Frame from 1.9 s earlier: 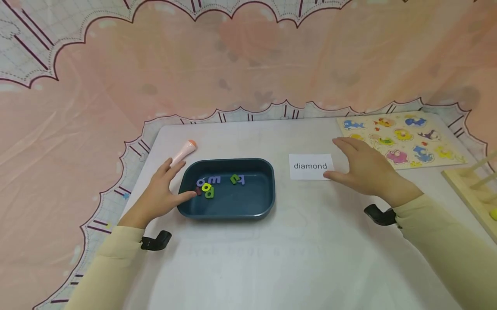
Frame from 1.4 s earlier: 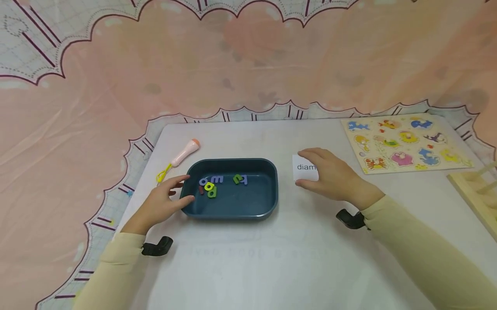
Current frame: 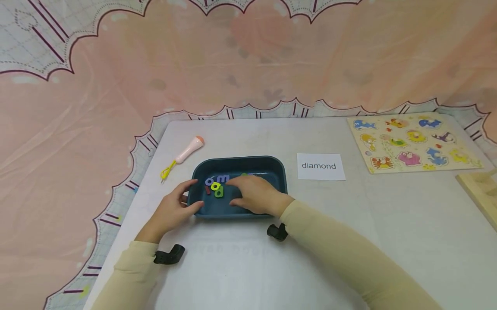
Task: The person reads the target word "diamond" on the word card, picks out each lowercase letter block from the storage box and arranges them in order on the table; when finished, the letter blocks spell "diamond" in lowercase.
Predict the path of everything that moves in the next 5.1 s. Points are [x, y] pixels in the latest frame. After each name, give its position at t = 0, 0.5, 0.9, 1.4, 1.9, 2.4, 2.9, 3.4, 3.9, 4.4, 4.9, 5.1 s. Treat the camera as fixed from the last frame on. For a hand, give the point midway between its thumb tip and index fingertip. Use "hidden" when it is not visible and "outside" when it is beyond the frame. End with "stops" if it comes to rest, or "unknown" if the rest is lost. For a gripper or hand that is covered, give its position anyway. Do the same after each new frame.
green letter d block: [219, 193] [219, 193] [219, 192] [220, 194] [222, 197] [223, 198] [223, 197] [225, 197] [225, 192] [248, 190] [280, 179] [292, 178]
right hand: [223, 193] [217, 193] [215, 194] [215, 194] [216, 197] [215, 198] [215, 198] [217, 194] [219, 192] [243, 189] [276, 180] [288, 179]

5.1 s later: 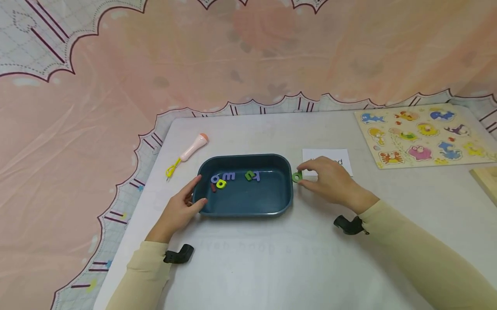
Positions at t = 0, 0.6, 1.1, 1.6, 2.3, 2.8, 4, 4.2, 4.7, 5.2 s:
green letter d block: [297, 177] [313, 180] [311, 181] [309, 180] [309, 180] [308, 180] hidden hidden hidden [308, 180]
right hand: [293, 177] [308, 180] [306, 179] [305, 179] [304, 179] [304, 176] [261, 164] [248, 165] [225, 172] [216, 182]

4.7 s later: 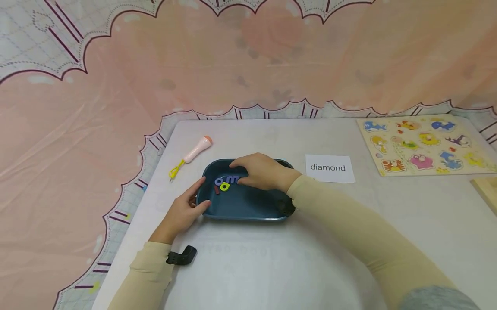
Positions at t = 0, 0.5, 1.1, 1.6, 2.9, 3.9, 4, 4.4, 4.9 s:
red letter i block: [217, 190] [217, 190] [217, 190] hidden [220, 185] [251, 163] [258, 162] [285, 158] [311, 165]
right hand: [229, 174] [220, 184] [215, 195] [213, 195] [213, 188] [243, 166] [250, 163] [276, 160] [303, 166]

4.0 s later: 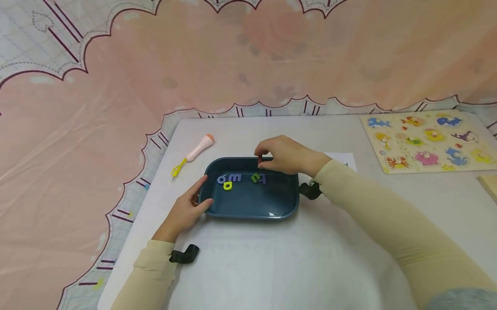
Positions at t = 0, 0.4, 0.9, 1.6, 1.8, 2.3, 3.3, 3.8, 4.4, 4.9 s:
red letter i block: [259, 160] [286, 156] [313, 163] [326, 176] [320, 179] stops
right hand: [252, 162] [278, 158] [305, 164] [319, 176] [320, 177] [316, 177] [315, 179] [314, 180] [318, 164] [310, 169]

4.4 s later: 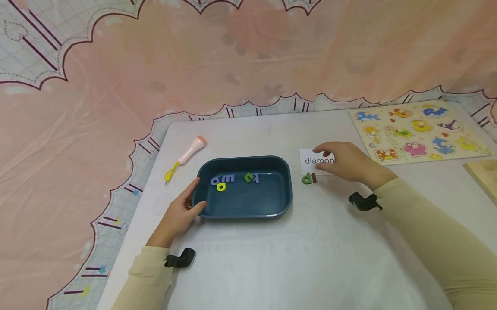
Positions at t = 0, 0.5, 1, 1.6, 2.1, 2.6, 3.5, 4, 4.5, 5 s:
right hand: [309, 161] [301, 166] [298, 169] [269, 170] [245, 170] [226, 174] [216, 187] [219, 191] stops

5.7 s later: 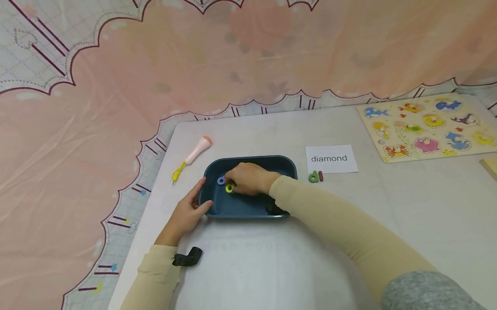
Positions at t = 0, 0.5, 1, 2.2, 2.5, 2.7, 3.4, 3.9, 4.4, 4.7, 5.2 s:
yellow letter a block: [230, 189] [238, 178] [269, 164] [331, 168] [331, 174] [331, 175] [334, 176] [329, 174] stops
right hand: [224, 187] [233, 178] [265, 166] [327, 169] [326, 174] [326, 176] [328, 178] [324, 175] stops

